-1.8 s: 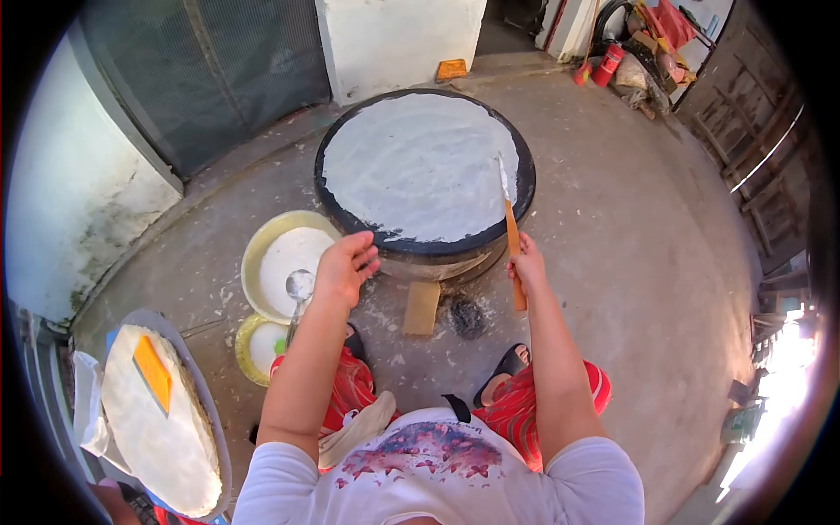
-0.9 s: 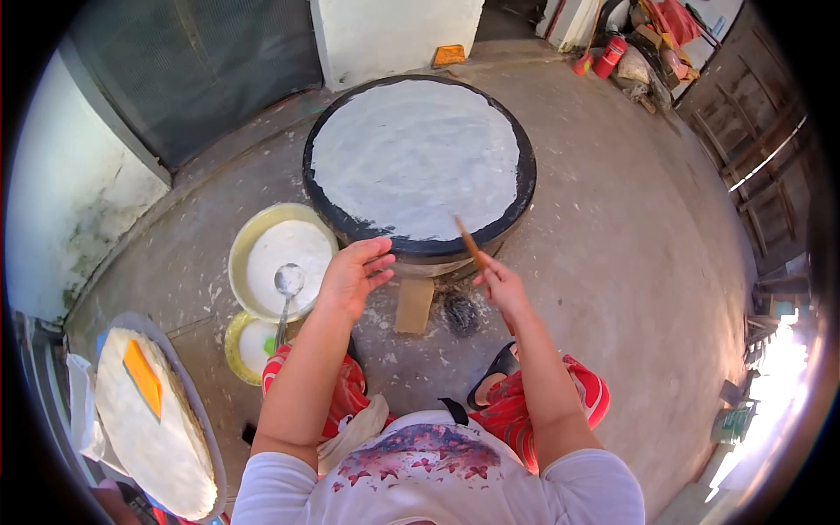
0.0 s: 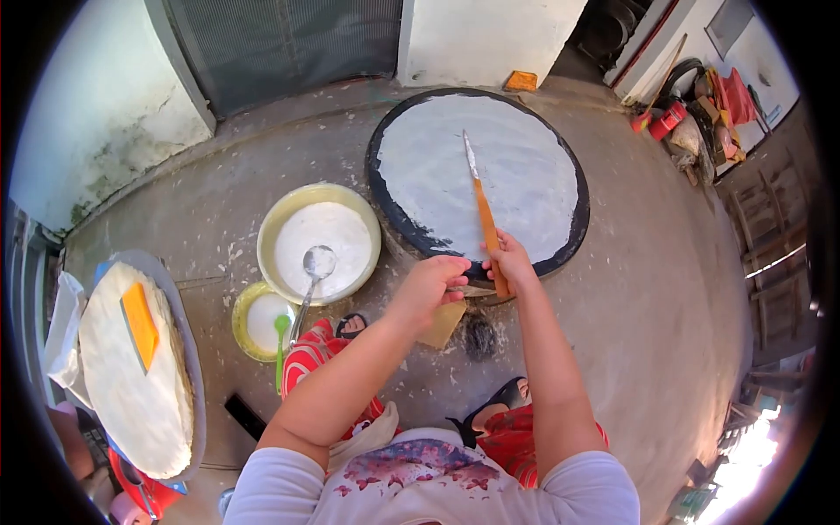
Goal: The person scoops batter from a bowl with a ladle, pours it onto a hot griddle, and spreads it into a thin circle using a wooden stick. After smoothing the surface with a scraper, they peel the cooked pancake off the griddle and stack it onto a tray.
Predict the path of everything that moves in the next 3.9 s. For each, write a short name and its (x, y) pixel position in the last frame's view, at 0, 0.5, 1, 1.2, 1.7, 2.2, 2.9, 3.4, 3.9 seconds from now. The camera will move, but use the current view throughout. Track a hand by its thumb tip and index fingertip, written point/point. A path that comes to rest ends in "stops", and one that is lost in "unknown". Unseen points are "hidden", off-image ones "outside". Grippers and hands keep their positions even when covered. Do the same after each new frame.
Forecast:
long wooden spreading stick: (483, 210) (467, 166) (480, 189) (458, 201) (446, 159) (460, 234) (482, 204) (519, 282) (512, 281)
right hand: (494, 248)/(491, 230) (478, 204)/(476, 192) (494, 225)/(490, 211) (475, 224)/(467, 213) (459, 205)/(458, 190) (487, 260)/(480, 247) (487, 265)/(490, 245) (525, 312)/(524, 295) (510, 355)/(518, 336)

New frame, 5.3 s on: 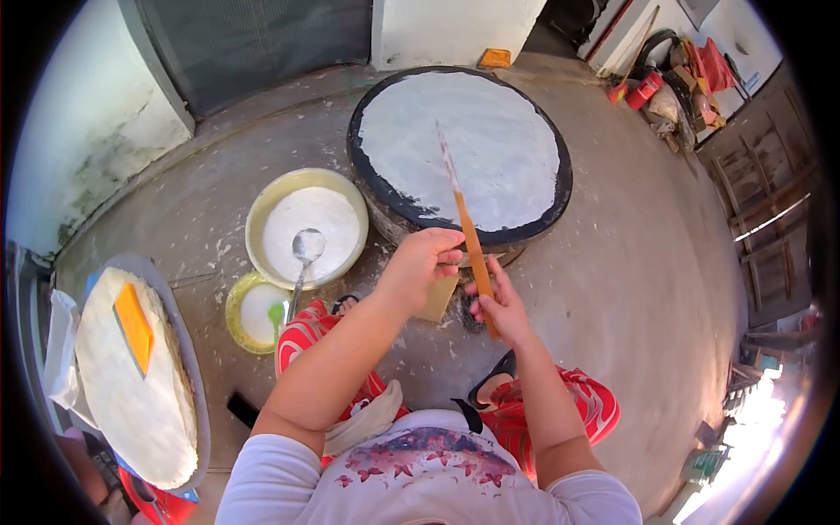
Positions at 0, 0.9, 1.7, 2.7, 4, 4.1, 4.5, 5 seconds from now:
long wooden spreading stick: (469, 230) (436, 142) (421, 169) (346, 239) (338, 239) stops
orange plastic scraper with metal edge: (133, 327) (133, 327) (133, 327) (133, 327) (105, 310) (111, 282) (413, 322) (526, 224)
left hand: (452, 236)/(460, 235) (455, 231)/(463, 231) (451, 233)/(461, 231) (419, 205)/(426, 204) (99, 325)/(91, 319) (106, 313)/(94, 293) (369, 344)/(391, 304) (339, 354)/(333, 320)
right hand: (483, 291)/(487, 263) (454, 188)/(453, 173) (447, 223)/(445, 206) (393, 327)/(389, 310) (424, 352)/(419, 341) (421, 341)/(417, 324) (430, 318)/(432, 294) (538, 220)/(548, 221)

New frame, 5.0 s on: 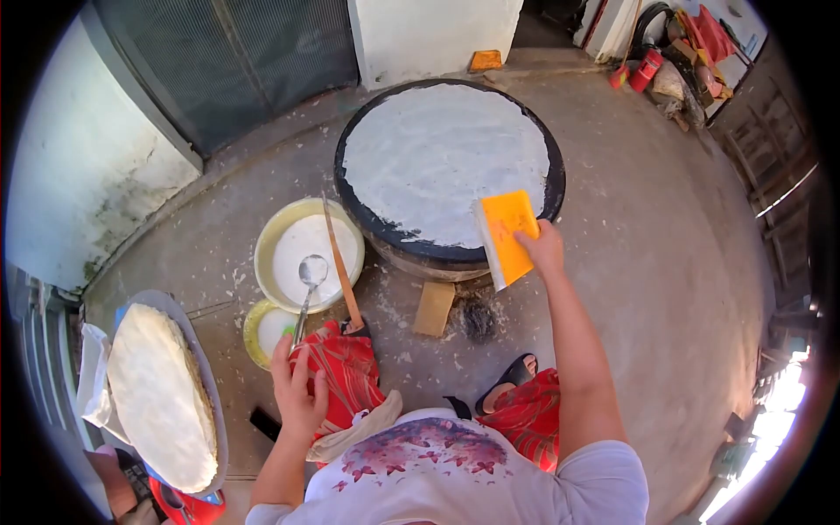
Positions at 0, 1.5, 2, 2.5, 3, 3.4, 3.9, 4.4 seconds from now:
orange plastic scraper with metal edge: (508, 238) (469, 238) (536, 219) (568, 170) (529, 103) (460, 68) (325, 142) (394, 305)
right hand: (520, 232)/(533, 231) (484, 266)/(484, 259) (541, 222)/(557, 218) (576, 172)/(596, 163) (545, 104)/(554, 92) (478, 68)/(474, 53) (337, 130)/(318, 130) (420, 294)/(422, 289)

